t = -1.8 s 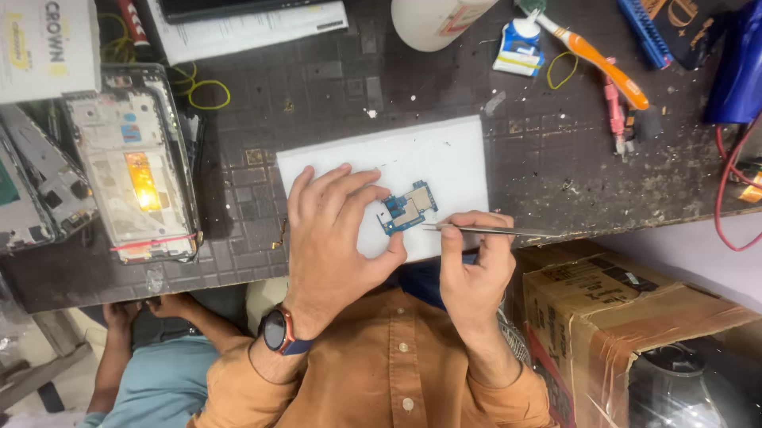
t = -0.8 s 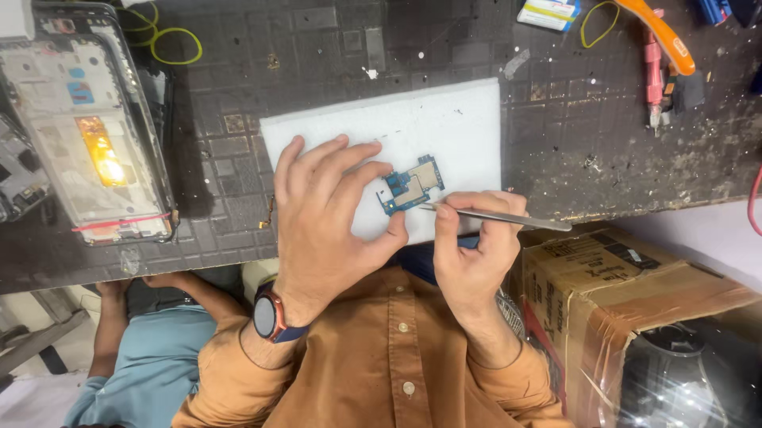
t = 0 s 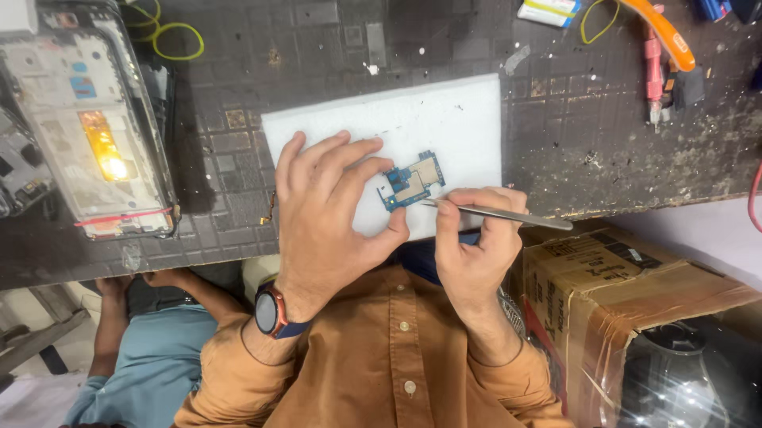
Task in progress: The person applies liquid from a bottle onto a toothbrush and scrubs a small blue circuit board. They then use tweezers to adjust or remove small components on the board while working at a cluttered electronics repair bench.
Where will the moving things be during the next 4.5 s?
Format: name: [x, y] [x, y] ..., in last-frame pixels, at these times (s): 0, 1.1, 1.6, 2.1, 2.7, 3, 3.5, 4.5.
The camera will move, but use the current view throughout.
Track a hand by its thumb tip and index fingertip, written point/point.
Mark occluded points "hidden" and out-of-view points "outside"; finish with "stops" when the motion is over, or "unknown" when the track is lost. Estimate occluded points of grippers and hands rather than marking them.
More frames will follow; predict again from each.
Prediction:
metal tweezers: [499, 214] [499, 215] [497, 216] [490, 228] [486, 218] [490, 222] [502, 214] [507, 206]
left hand: [395, 208]/[384, 169] [396, 209]/[382, 170] [397, 215]/[381, 173] [404, 235]/[390, 191] [398, 225]/[387, 185] [403, 227]/[390, 183] [400, 221]/[386, 179] [403, 211]/[389, 169]
right hand: [443, 201]/[457, 199] [446, 202]/[455, 199] [446, 207]/[455, 207] [449, 219]/[461, 216] [444, 212]/[455, 209] [446, 214]/[457, 211] [449, 208]/[458, 205] [450, 200]/[460, 198]

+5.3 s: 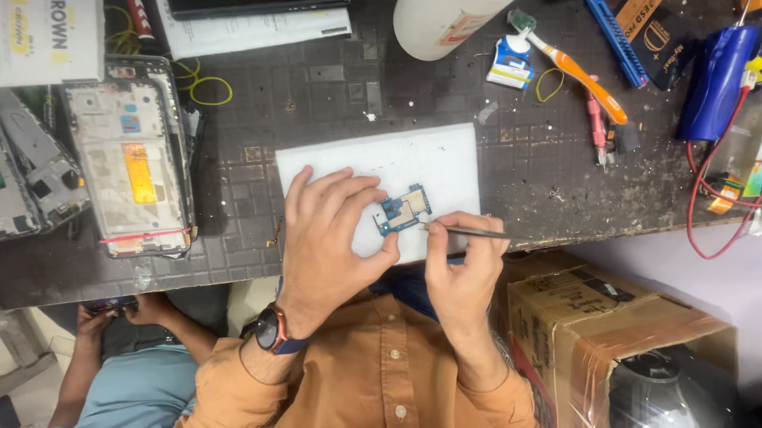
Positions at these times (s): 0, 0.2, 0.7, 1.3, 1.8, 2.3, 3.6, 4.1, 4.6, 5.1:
metal tweezers: [479, 233] [482, 244] [432, 283] [422, 284] [457, 273] [461, 242] stops
right hand: [436, 226]/[445, 223] [430, 226]/[439, 222] [407, 239]/[411, 234] [405, 246]/[406, 241] [413, 238]/[427, 234] [417, 219]/[438, 219] stops

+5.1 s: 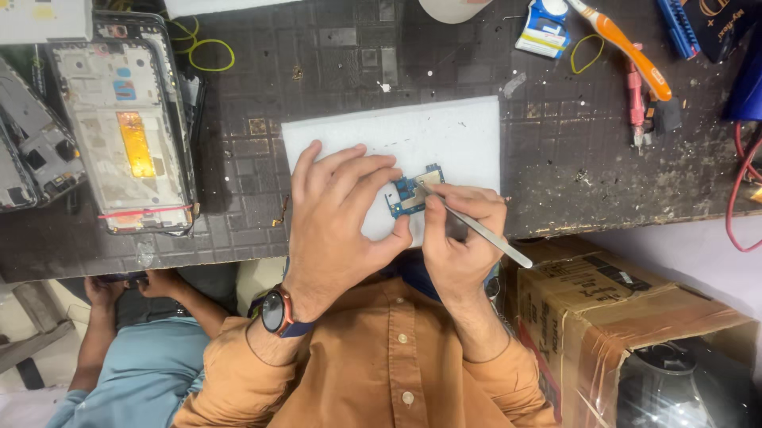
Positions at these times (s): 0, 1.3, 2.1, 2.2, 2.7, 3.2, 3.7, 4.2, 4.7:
metal tweezers: [475, 225] [478, 219] [472, 219] [472, 218] [470, 218] [471, 232] [467, 245] stops
right hand: [431, 195]/[455, 200] [430, 191]/[455, 196] [426, 193]/[449, 196] [425, 193]/[448, 196] [424, 192]/[444, 195] [421, 201]/[444, 206] [424, 206]/[443, 214] [422, 205]/[442, 211] [423, 203]/[440, 208]

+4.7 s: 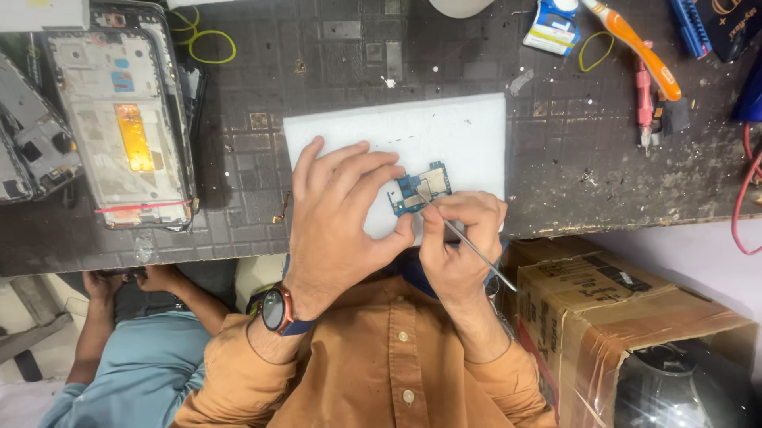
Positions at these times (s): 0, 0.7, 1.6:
metal tweezers: [469, 243] [514, 240] [497, 238]
right hand: [426, 201]/[444, 207] [477, 211]/[493, 205] [446, 208]/[467, 206]

